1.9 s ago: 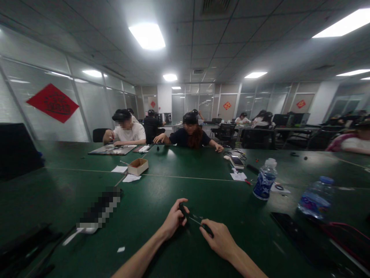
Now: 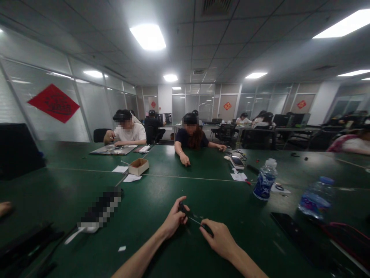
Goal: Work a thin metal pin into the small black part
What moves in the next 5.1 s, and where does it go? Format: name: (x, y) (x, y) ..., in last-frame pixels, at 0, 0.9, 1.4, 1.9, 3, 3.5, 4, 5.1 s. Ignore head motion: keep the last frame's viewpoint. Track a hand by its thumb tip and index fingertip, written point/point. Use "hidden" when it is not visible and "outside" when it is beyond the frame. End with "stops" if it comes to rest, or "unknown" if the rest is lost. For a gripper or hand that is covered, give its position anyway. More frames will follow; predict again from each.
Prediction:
left hand: (184, 216)/(185, 198) (185, 216)/(186, 198) (184, 217)/(187, 199) (186, 218)/(188, 199) (191, 211)/(193, 210) (193, 212)/(194, 213) stops

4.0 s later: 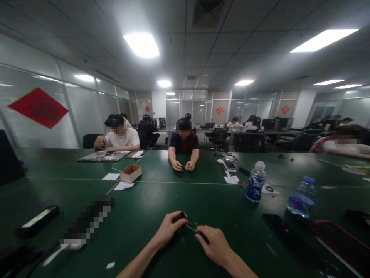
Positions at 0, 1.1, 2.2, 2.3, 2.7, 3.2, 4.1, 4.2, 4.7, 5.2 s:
left hand: (187, 218)/(188, 219) (187, 219)/(187, 219) (187, 217)/(188, 218) (187, 217)/(188, 219) (187, 220)/(187, 218) (186, 219)/(187, 220) (184, 215)/(185, 214) (184, 218)/(184, 214) (183, 221)/(183, 211) (182, 223)/(183, 209)

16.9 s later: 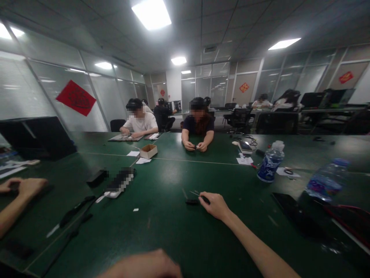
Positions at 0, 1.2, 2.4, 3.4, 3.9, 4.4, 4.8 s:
small black plastic part: (191, 202) (186, 179) (190, 182) stops
left hand: (181, 258)/(181, 248) (186, 177)/(185, 178) (190, 185)/(193, 180) stops

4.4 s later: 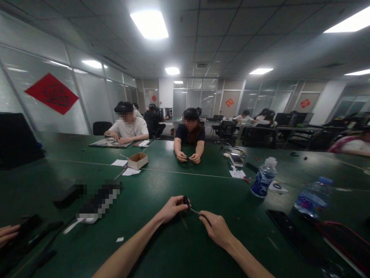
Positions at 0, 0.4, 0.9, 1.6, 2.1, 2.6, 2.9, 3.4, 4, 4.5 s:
left hand: (189, 208)/(191, 205) (189, 206)/(192, 202) (187, 204)/(190, 197) (188, 210)/(191, 201) (188, 208)/(190, 198) (187, 206)/(189, 196) (186, 206)/(188, 195) (186, 206)/(188, 195) (188, 209)/(190, 202) (188, 210)/(189, 202)

